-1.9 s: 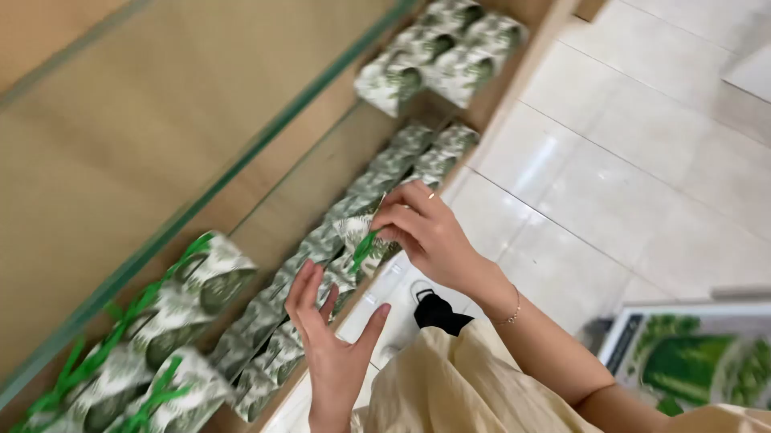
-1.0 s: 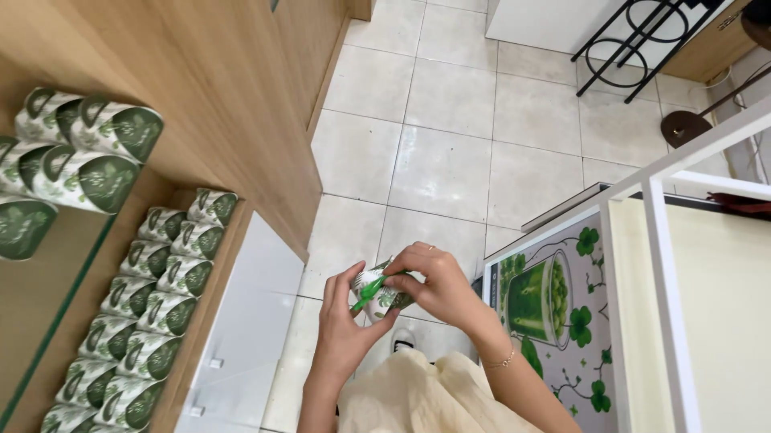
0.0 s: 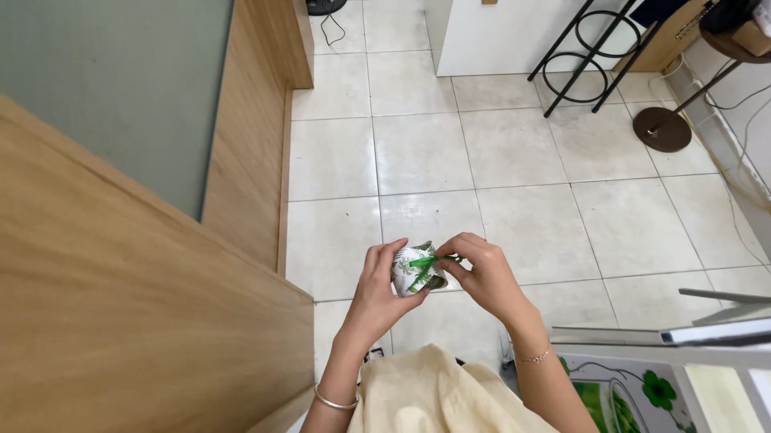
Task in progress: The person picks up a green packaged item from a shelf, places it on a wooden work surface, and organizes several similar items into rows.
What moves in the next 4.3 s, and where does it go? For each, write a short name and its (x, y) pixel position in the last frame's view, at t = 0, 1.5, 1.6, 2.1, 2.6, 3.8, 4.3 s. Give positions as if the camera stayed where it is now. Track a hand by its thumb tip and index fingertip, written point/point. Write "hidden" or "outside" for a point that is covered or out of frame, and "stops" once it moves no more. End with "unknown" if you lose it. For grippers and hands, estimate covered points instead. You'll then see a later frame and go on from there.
green and white gift box with ribbon: (416, 269) outside outside outside outside outside outside
left hand: (425, 292)/(406, 238) outside outside outside outside outside outside
right hand: (439, 265)/(439, 255) outside outside outside outside outside outside

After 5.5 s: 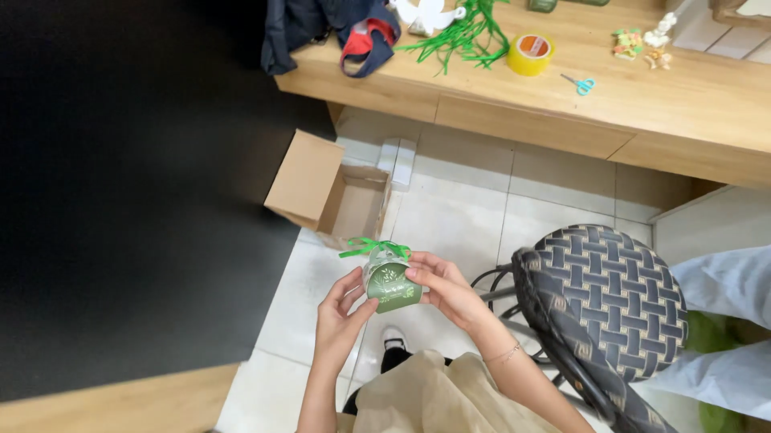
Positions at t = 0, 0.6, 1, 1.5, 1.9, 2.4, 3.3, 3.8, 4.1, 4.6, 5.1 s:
green and white gift box with ribbon: (390, 280) (457, 178) (489, 93) (517, 40) (574, 2) outside outside outside outside hidden hidden
left hand: (376, 302)/(361, 269) (443, 193)/(440, 161) (471, 109)/(485, 74) (499, 62)/(520, 31) (550, 28)/outside (518, 38)/(511, 24) (516, 35)/(513, 23) (459, 46)/(451, 35) (396, 103)/(384, 93) (320, 181)/(307, 182) (268, 294)/(256, 300)
right hand: (412, 270)/(401, 256) (474, 188)/(490, 179) (505, 118)/(528, 99) (524, 49)/(541, 28) (582, 14)/outside outside outside (482, 27)/(479, 20) (414, 75)/(410, 75) (328, 164)/(325, 167) (229, 274)/(226, 278)

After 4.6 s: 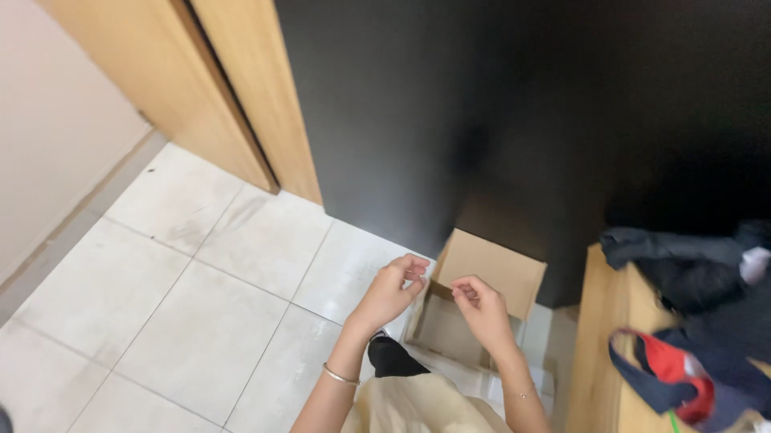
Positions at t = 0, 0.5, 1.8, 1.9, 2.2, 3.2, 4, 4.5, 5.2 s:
left hand: (422, 279)/(425, 265) (310, 223)/(309, 213) outside outside outside unknown
right hand: (456, 291)/(454, 286) (342, 191)/(339, 189) outside outside outside outside unknown

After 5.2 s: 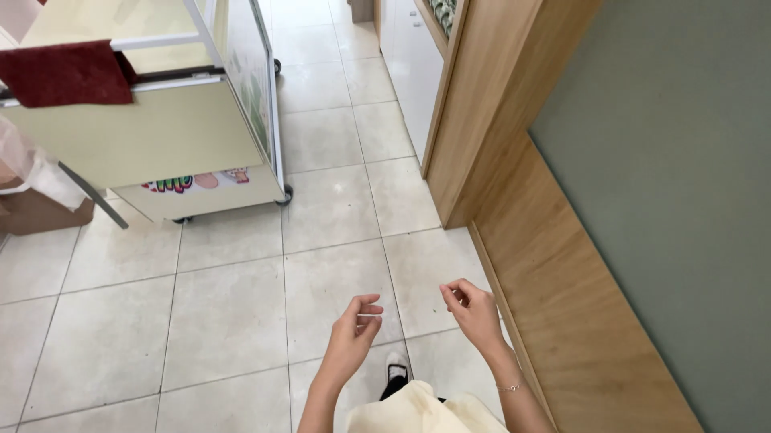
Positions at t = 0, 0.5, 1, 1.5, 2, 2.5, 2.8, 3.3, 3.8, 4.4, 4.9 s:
green and white gift box with ribbon: hidden hidden hidden hidden outside outside outside outside outside outside (361, 45)
left hand: (377, 318)/(378, 299) (364, 180)/(366, 173) (339, 65)/(344, 62) (358, 20)/(363, 18) outside outside outside outside outside outside (365, 26)/(378, 51)
right hand: (441, 288)/(444, 295) (414, 162)/(415, 167) (383, 64)/(383, 69) (395, 19)/(396, 23) outside outside outside outside outside outside (347, 20)/(354, 45)

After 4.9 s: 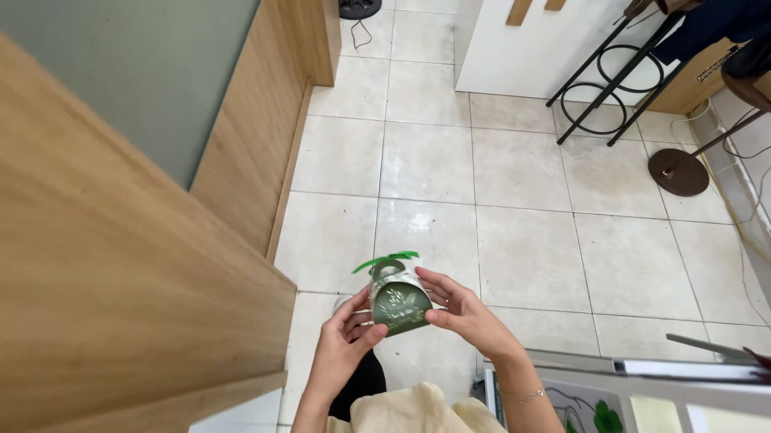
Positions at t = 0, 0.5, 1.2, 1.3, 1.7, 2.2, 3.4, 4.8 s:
green and white gift box with ribbon: (399, 300) (394, 121) outside outside outside outside outside outside
left hand: (386, 327)/(371, 290) (376, 119)/(370, 103) outside outside outside outside outside outside
right hand: (423, 317)/(417, 272) (405, 134)/(410, 110) outside outside outside outside outside outside

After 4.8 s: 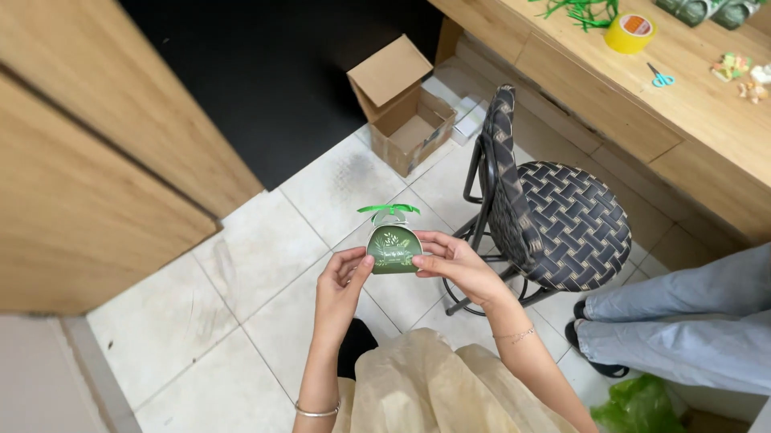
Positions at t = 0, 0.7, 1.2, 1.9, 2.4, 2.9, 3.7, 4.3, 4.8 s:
green and white gift box with ribbon: (393, 245) (385, 29) (458, 1) (587, 5) outside outside (738, 5) outside outside
left hand: (370, 259)/(365, 251) (370, 60)/(373, 57) (438, 41)/(445, 30) (551, 45)/(570, 32) (604, 12)/outside (651, 6)/outside (649, 14)/(644, 10) outside outside
right hand: (418, 259)/(409, 237) (395, 73)/(411, 62) (461, 44)/(474, 40) (553, 76)/(567, 88) (641, 28)/(663, 28) outside (729, 28)/(737, 24) (737, 14)/outside (641, 6)/outside

